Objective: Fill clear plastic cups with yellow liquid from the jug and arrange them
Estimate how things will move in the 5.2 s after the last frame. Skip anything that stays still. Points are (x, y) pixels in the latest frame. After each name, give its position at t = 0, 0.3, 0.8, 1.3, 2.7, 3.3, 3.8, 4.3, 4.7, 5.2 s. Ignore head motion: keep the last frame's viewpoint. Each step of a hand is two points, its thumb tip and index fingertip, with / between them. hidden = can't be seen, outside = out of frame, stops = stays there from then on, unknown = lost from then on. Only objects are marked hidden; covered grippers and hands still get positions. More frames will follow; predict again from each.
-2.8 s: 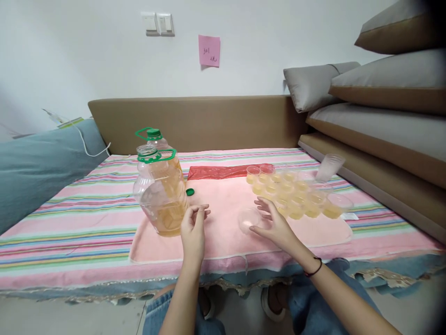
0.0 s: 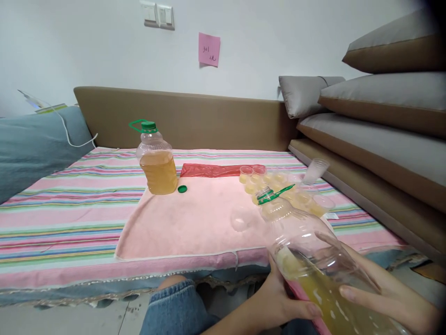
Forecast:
left hand: (329, 320)/(320, 268) (321, 313)/(308, 255) (317, 305)/(310, 257) (314, 301)/(314, 270) (307, 294)/(311, 265) (306, 294)/(311, 262) (309, 294)/(309, 259) (304, 293)/(314, 262) (304, 291)/(315, 264) (304, 291)/(312, 261)
right hand: (335, 282)/(321, 235) (336, 280)/(320, 236) (329, 272)/(312, 236) (328, 268)/(311, 237) (324, 251)/(314, 234) (323, 249)/(309, 233) (323, 249)/(311, 233) (325, 249)/(312, 234) (327, 252)/(313, 240) (329, 254)/(317, 248)

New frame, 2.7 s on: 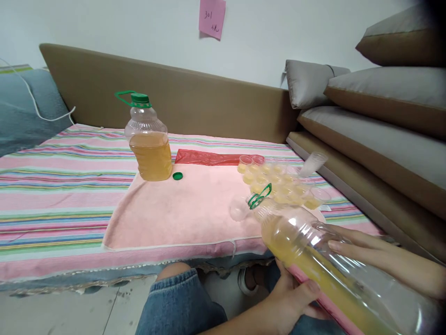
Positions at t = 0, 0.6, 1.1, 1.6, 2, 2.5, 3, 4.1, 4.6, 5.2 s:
uncapped plastic jug of yellow liquid: (331, 265) (329, 263) (327, 261) (328, 261) (327, 261) (327, 261) (327, 261) (325, 257) (304, 251) (223, 207)
left hand: (315, 286)/(311, 255) (314, 286)/(312, 253) (317, 286)/(310, 249) (313, 285)/(315, 253) (313, 283)/(316, 254) (313, 283)/(313, 251) (314, 287)/(313, 252) (309, 276)/(301, 244) (296, 272)/(273, 217) (198, 238)/(187, 188)
right hand: (328, 243)/(314, 226) (327, 241)/(310, 224) (327, 240)/(312, 224) (329, 240)/(313, 225) (332, 244)/(315, 231) (334, 246)/(319, 239) (341, 254)/(322, 242) (328, 236)/(314, 223) (311, 237)/(297, 207) (227, 231)/(233, 183)

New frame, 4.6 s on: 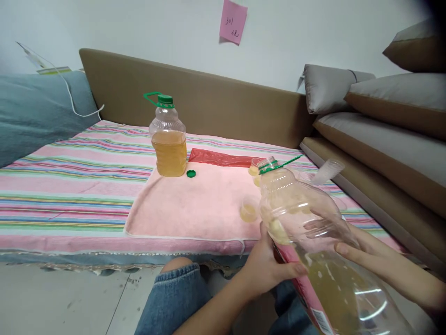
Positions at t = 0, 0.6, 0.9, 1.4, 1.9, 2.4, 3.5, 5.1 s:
uncapped plastic jug of yellow liquid: (317, 253) (238, 204) (198, 180) (166, 174) (166, 165) (171, 163) stops
clear plastic cup: (249, 209) (249, 209) (249, 209) (249, 209) (249, 209) (249, 209) (248, 189) (244, 161)
left hand: (311, 270)/(287, 218) (219, 227)/(205, 183) (162, 195)/(155, 187) (160, 195)/(146, 189) (174, 195)/(152, 191) (250, 221)/(235, 195) (255, 188)/(235, 168) (248, 166)/(235, 150)
right hand: (326, 241)/(312, 210) (244, 225)/(248, 181) (195, 198)/(212, 166) (164, 187)/(181, 160) (200, 184)/(210, 159) (288, 206)/(283, 205) (276, 213)/(269, 214) unknown

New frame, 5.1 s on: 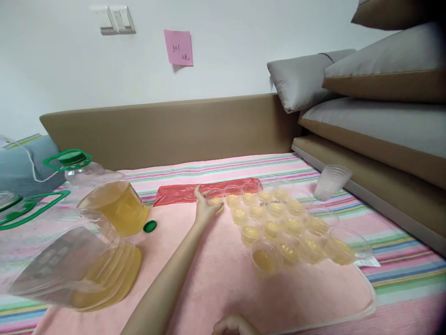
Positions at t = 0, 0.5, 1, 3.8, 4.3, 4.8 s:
clear plastic cup: hidden hidden hidden (329, 173) (329, 175) (341, 146)
left hand: (222, 203)/(203, 185) (220, 245)/(202, 214) outside/(260, 308) unknown

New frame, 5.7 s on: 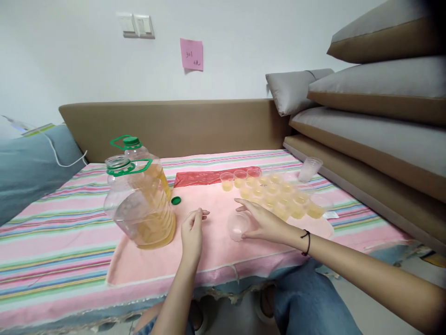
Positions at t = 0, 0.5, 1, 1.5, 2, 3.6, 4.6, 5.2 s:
uncapped plastic jug of yellow liquid: (140, 207) (140, 207) (140, 207) (140, 207) (148, 213) (342, 288) (323, 303) (324, 295)
left hand: (200, 210)/(208, 214) (196, 219)/(201, 220) (195, 221)/(200, 222) (158, 227)/(177, 219) (94, 240)/(105, 229) outside/(307, 278) (293, 331)/(306, 281) (282, 300)/(311, 278)
right hand: (243, 236)/(235, 200) (244, 240)/(234, 207) (244, 238)/(235, 206) (208, 208)/(207, 226) (143, 237)/(163, 196) (381, 330)/(329, 257) (354, 318)/(321, 264) (339, 291)/(315, 252)

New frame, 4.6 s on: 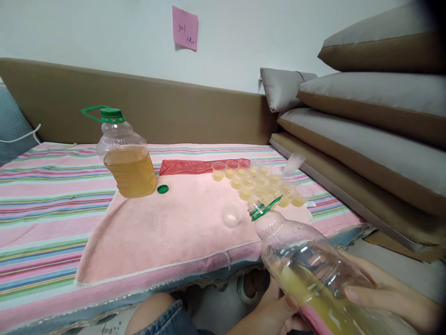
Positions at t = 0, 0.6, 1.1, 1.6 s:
uncapped plastic jug of yellow liquid: (317, 276) (316, 269) (313, 266) (311, 265)
left hand: (296, 305)/(298, 260) (282, 278)/(302, 257) (277, 273)/(302, 255) (273, 269)/(300, 251)
right hand: (344, 286)/(311, 243) (331, 264)/(305, 233) (322, 257)/(299, 235) (317, 250)/(298, 233)

